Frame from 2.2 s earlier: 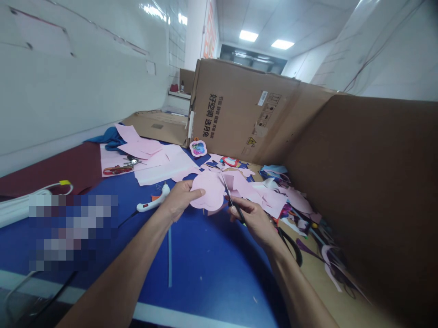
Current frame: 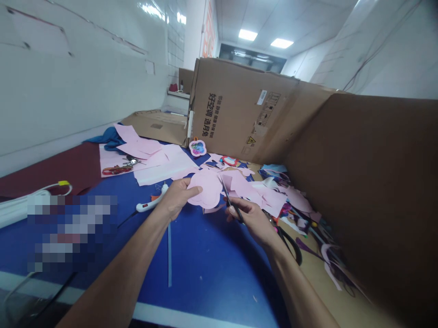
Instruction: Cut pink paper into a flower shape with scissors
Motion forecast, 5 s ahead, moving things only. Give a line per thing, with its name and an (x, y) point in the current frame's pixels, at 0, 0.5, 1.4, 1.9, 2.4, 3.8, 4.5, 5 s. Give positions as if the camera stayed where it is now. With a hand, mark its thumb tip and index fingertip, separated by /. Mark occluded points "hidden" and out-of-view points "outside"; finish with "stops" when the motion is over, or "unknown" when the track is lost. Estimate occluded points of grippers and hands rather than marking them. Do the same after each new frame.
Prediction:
pink paper flower cutout: (206, 189) (195, 179) (210, 187) (228, 214) (230, 198) (195, 175) (198, 180) (204, 172)
small black-handled scissors: (230, 200) (225, 210) (224, 236) (228, 239) (228, 239) (223, 237) (231, 242) (235, 196)
left hand: (206, 189)/(207, 185) (194, 176)/(193, 173) (209, 188)/(208, 181) (225, 215)/(226, 212) (231, 205)/(229, 195) (196, 178)/(194, 174) (200, 182)/(196, 180) (204, 174)/(200, 172)
right hand: (227, 209)/(222, 200) (224, 220)/(221, 207) (227, 228)/(223, 216) (235, 208)/(234, 190) (241, 198)/(243, 183) (250, 252)/(233, 238) (237, 242)/(234, 229) (229, 199)/(231, 187)

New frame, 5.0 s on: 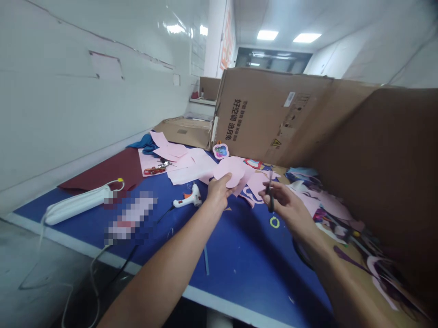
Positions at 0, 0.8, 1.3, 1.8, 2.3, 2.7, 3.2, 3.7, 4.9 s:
pink paper flower cutout: (231, 172) (226, 174) (234, 178) (236, 180) stops
small black-handled scissors: (270, 193) (252, 198) (257, 194) (260, 192) stops
left hand: (232, 175)/(227, 172) (229, 175)/(225, 172) (238, 182)/(235, 178) (240, 183)/(238, 182) stops
right hand: (261, 197)/(261, 187) (248, 201)/(241, 200) (250, 198)/(245, 198) (254, 196)/(247, 197) (253, 196)/(248, 199) (254, 196)/(249, 200) (254, 196)/(248, 196) stops

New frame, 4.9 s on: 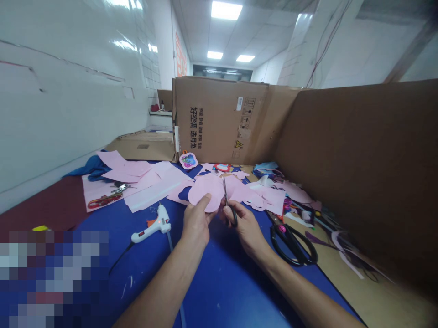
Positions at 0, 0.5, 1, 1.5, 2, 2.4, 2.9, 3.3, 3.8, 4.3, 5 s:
left hand: (211, 195)/(207, 192) (210, 195)/(206, 192) (209, 195)/(206, 191) (210, 194)/(206, 191) (210, 192)/(206, 189) (212, 192)/(208, 190) (212, 192)/(208, 189) (212, 192)/(208, 188) (211, 191)/(208, 188) (210, 191)/(208, 187) (208, 190)/(203, 183)

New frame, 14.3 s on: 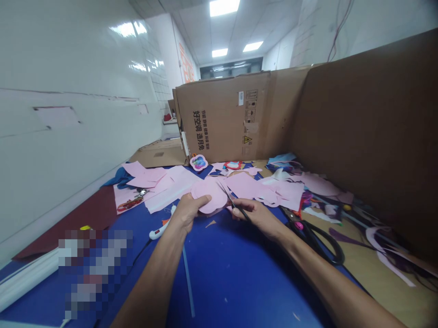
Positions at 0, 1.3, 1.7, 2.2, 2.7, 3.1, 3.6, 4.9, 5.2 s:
right hand: (231, 210)/(225, 208) (232, 212)/(229, 215) (233, 213)/(229, 215) (231, 211)/(228, 212) (231, 211)/(230, 216) (231, 212)/(229, 215) (232, 213)/(228, 215) (233, 211)/(229, 213) (234, 209)/(234, 215)

